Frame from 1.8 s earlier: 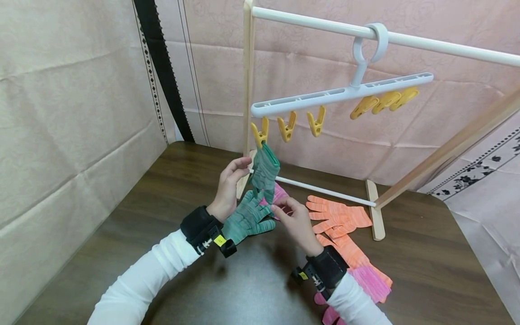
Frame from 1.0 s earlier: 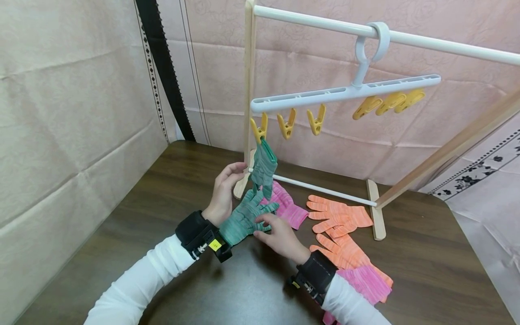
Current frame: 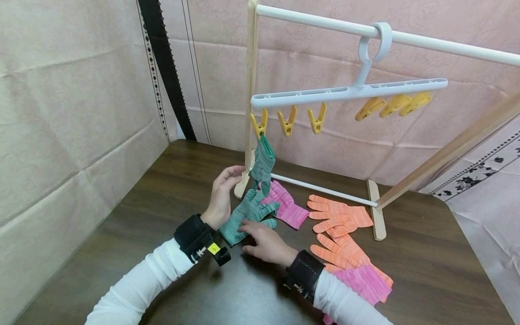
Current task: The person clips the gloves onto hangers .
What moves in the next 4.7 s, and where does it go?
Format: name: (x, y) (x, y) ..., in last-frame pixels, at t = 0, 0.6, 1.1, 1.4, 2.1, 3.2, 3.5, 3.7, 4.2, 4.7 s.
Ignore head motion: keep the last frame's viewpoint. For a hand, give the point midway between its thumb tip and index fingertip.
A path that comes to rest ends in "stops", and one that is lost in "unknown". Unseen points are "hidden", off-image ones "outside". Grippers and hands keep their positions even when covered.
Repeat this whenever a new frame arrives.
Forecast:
green knit glove: (247, 218) (247, 218) (248, 218) (251, 219) (255, 222) (269, 227) (272, 228) (274, 228) (277, 229) (279, 229)
left hand: (240, 173) (239, 173) (240, 173) (243, 174) (249, 172) (273, 177) (274, 175) (273, 173) (273, 165) (275, 149)
right hand: (238, 239) (235, 246) (238, 248) (241, 249) (243, 251) (247, 254) stops

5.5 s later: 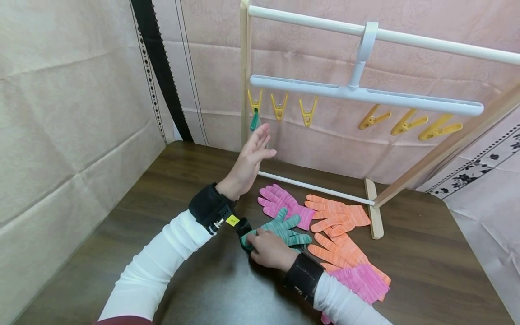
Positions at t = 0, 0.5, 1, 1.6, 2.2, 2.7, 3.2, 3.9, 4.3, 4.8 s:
left hand: (269, 137) (272, 134) (274, 127) (278, 120) (279, 116) (279, 113) (280, 110) (277, 105) stops

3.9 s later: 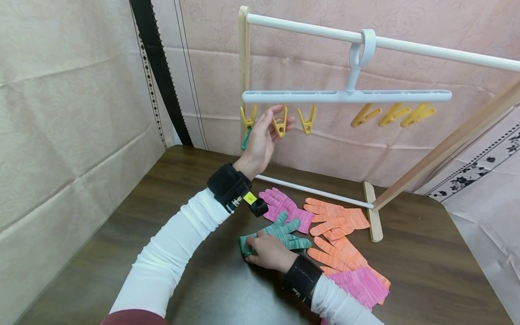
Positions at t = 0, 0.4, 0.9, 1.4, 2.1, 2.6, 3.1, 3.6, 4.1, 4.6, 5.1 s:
pale blue hanger with yellow clips: (348, 97) (347, 96) (346, 95) (346, 95) (345, 93) (342, 92) (339, 90) stops
left hand: (276, 109) (277, 111) (278, 110) (280, 112) (283, 115) stops
right hand: (244, 253) (244, 253) (243, 253) (243, 253) (244, 253) (244, 252) (244, 250) (247, 248) (254, 245) (259, 229) (266, 214)

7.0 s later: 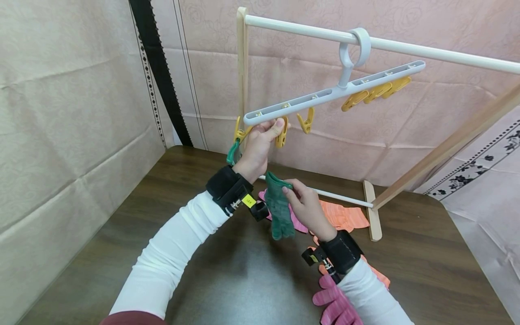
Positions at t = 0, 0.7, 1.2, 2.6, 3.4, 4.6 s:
green knit glove: (279, 207) (283, 194) (281, 189) (281, 181) (278, 181) (277, 179)
right hand: (280, 187) (285, 175) (285, 169) (286, 158) (287, 152) (286, 152)

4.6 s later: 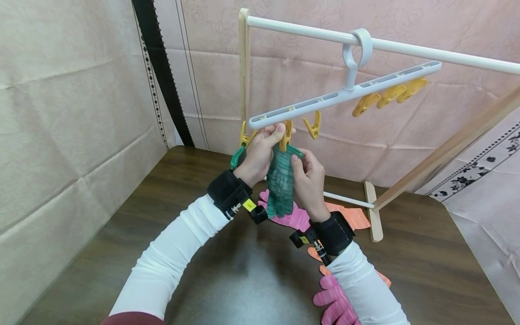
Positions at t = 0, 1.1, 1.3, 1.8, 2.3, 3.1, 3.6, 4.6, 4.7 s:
green knit glove: (281, 181) (277, 176) (278, 175) (276, 172) (272, 148) stops
left hand: (285, 125) (276, 135) (275, 136) (271, 141) (266, 144) (264, 150) (259, 154) (259, 161) (259, 162)
right hand: (290, 153) (284, 162) (284, 164) (283, 173) (282, 179) (282, 188) (283, 194) (286, 204) (286, 204)

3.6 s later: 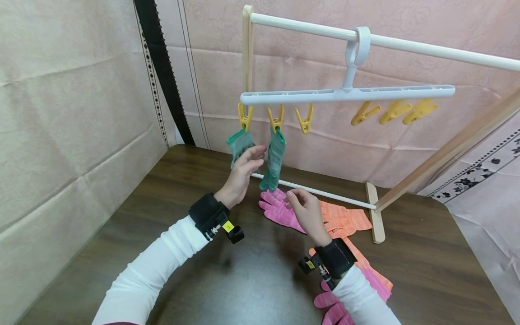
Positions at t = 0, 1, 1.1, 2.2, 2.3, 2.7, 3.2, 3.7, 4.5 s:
left hand: (261, 154) (261, 161) (261, 162) (274, 172) (276, 173) (280, 175) (287, 172) (291, 165) (294, 150)
right hand: (284, 194) (287, 205) (288, 205) (287, 216) (287, 217) (286, 220) (286, 225) (288, 225) (294, 226)

